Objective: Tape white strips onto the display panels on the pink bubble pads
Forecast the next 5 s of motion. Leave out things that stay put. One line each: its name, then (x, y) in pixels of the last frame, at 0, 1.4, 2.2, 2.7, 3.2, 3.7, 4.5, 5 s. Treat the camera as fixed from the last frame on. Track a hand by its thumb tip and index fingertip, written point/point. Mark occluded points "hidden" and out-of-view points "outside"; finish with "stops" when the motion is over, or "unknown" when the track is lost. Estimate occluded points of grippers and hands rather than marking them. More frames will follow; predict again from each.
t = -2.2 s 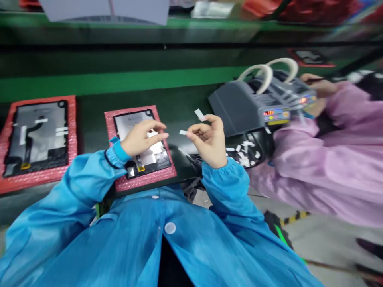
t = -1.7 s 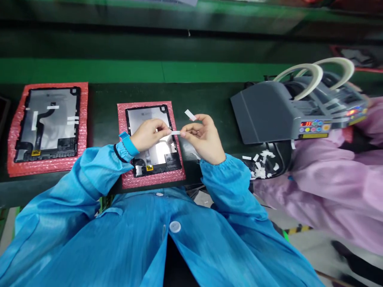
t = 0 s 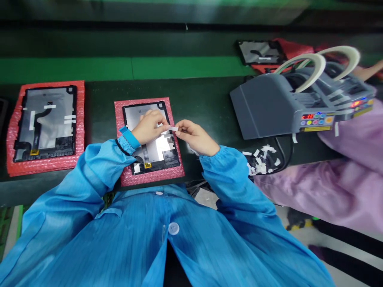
black-framed display panel: (151, 138) (151, 138) (151, 138) (151, 138) (142, 140) (51, 126) (43, 124) (43, 124)
pink bubble pad: (150, 142) (150, 142) (150, 142) (149, 142) (140, 148) (52, 133) (43, 131) (43, 131)
black-framed display panel: (261, 53) (261, 53) (261, 53) (261, 53) (261, 53) (261, 53) (192, 36) (173, 58)
pink bubble pad: (286, 54) (286, 54) (286, 54) (286, 54) (286, 54) (286, 54) (210, 46) (175, 78)
white tape strip: (173, 128) (169, 128) (168, 130) (69, 117) stops
left hand: (169, 126)/(165, 128) (163, 128)/(161, 132) (163, 130)/(160, 132) (126, 129)/(120, 131) (108, 138)/(110, 139) (11, 123)/(15, 126) (185, 106)/(182, 91) (171, 82)/(165, 78)
right hand: (173, 134)/(176, 132) (172, 127)/(174, 131) (173, 130)/(175, 132) (179, 130)/(176, 128) (152, 133)/(155, 127) (69, 120)/(70, 119) (194, 60)/(193, 60) (192, 58)/(193, 69)

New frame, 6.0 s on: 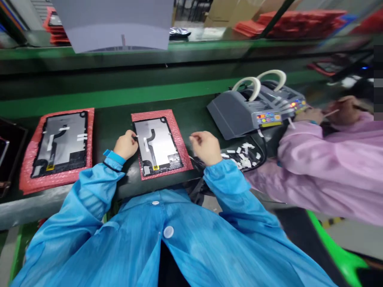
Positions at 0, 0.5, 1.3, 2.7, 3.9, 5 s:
white tape strip: (260, 134) (208, 134) (147, 133) (155, 130) hidden hidden
white tape strip: hidden hidden (247, 132) (294, 134) (192, 113) (181, 125)
white tape strip: hidden hidden hidden hidden (177, 133) (172, 142)
left hand: (132, 143)/(134, 137) (148, 135)/(151, 135) (148, 143)/(153, 139) (147, 137)/(156, 131) (174, 132)/(169, 136) (170, 139)/(166, 141)

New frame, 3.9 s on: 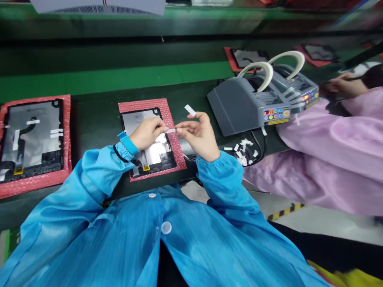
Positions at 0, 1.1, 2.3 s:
white tape strip: (190, 110) (176, 121) (165, 132)
white tape strip: (171, 131) (166, 138) (163, 138)
left hand: (167, 128)/(162, 132) (163, 135)/(160, 136) (162, 129)/(160, 134)
right hand: (175, 130)/(189, 119) (170, 138)/(177, 127) (166, 131)/(170, 133)

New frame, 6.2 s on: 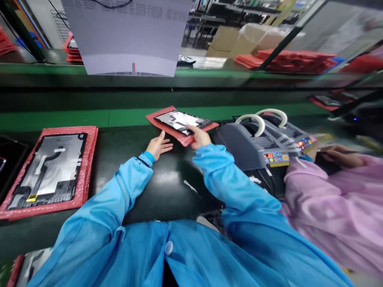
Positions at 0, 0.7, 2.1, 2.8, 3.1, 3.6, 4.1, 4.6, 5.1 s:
white tape strip: hidden (274, 174) (160, 156) hidden hidden hidden hidden hidden hidden
white tape strip: hidden hidden (259, 174) (273, 172) (289, 177) (296, 174) (214, 159) (200, 156) (193, 159)
white tape strip: hidden hidden hidden hidden hidden (270, 169) (199, 171) (188, 167) (182, 169)
left hand: (166, 132)/(167, 137) (147, 176)/(138, 155) (157, 171)/(162, 159) (155, 157)/(155, 150) (166, 158)/(165, 153) (176, 162)/(177, 159) (196, 167)/(190, 167) (182, 164)/(179, 166) (179, 167)/(175, 171)

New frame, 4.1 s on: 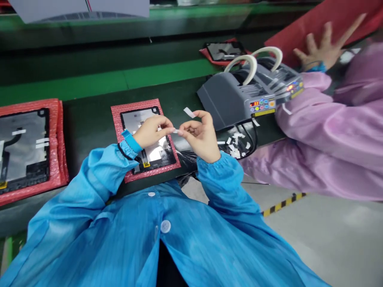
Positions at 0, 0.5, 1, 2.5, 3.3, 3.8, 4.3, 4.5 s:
black-framed display panel: (148, 140) (148, 140) (148, 140) (148, 140) (148, 140) (148, 140) (57, 140) (23, 151)
pink bubble pad: (146, 140) (146, 140) (146, 140) (146, 140) (146, 140) (146, 139) (56, 142) (25, 156)
white tape strip: (189, 112) (176, 113) (174, 121) (164, 130) (162, 132) (47, 138) stops
white tape strip: (177, 131) (168, 129) (165, 135) (47, 143) stops
left hand: (176, 128)/(171, 130) (163, 128)/(160, 132) (163, 134)/(159, 138) (159, 130)/(158, 133) (160, 132)/(157, 132) (121, 141)/(120, 142) (31, 144)/(28, 138) outside
right hand: (176, 130)/(191, 117) (167, 129)/(181, 118) (168, 134)/(177, 124) (166, 131)/(168, 133) (171, 137)/(163, 134) (162, 131)/(164, 135) (75, 126)/(81, 115) (47, 140)/(46, 132)

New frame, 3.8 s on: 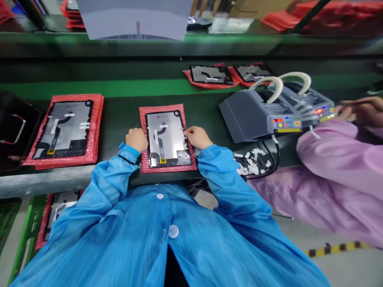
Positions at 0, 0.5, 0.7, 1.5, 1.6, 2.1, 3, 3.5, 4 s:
black-framed display panel: (168, 139) (101, 122) (71, 127) (75, 125) stops
pink bubble pad: (167, 138) (100, 123) (71, 131) (76, 128) stops
black-framed display panel: (211, 75) (211, 75) (211, 75) (193, 68) (190, 68) (174, 85) (161, 129) stops
pink bubble pad: (210, 78) (210, 78) (210, 78) (191, 72) (188, 72) (168, 88) (160, 134) (159, 131) (160, 130)
white tape strip: hidden hidden hidden hidden hidden hidden (272, 135) (278, 135) (195, 113)
left hand: (144, 136)/(142, 137) (79, 123)/(78, 118) (45, 125)/(41, 125) unknown
right hand: (182, 133)/(183, 137) (118, 113)/(123, 106) (88, 123)/(90, 116) (203, 81)/(200, 84) (200, 81)/(196, 82) (180, 88)/(183, 91) (174, 129)/(176, 134) (283, 137)/(272, 145) (201, 118)/(202, 122)

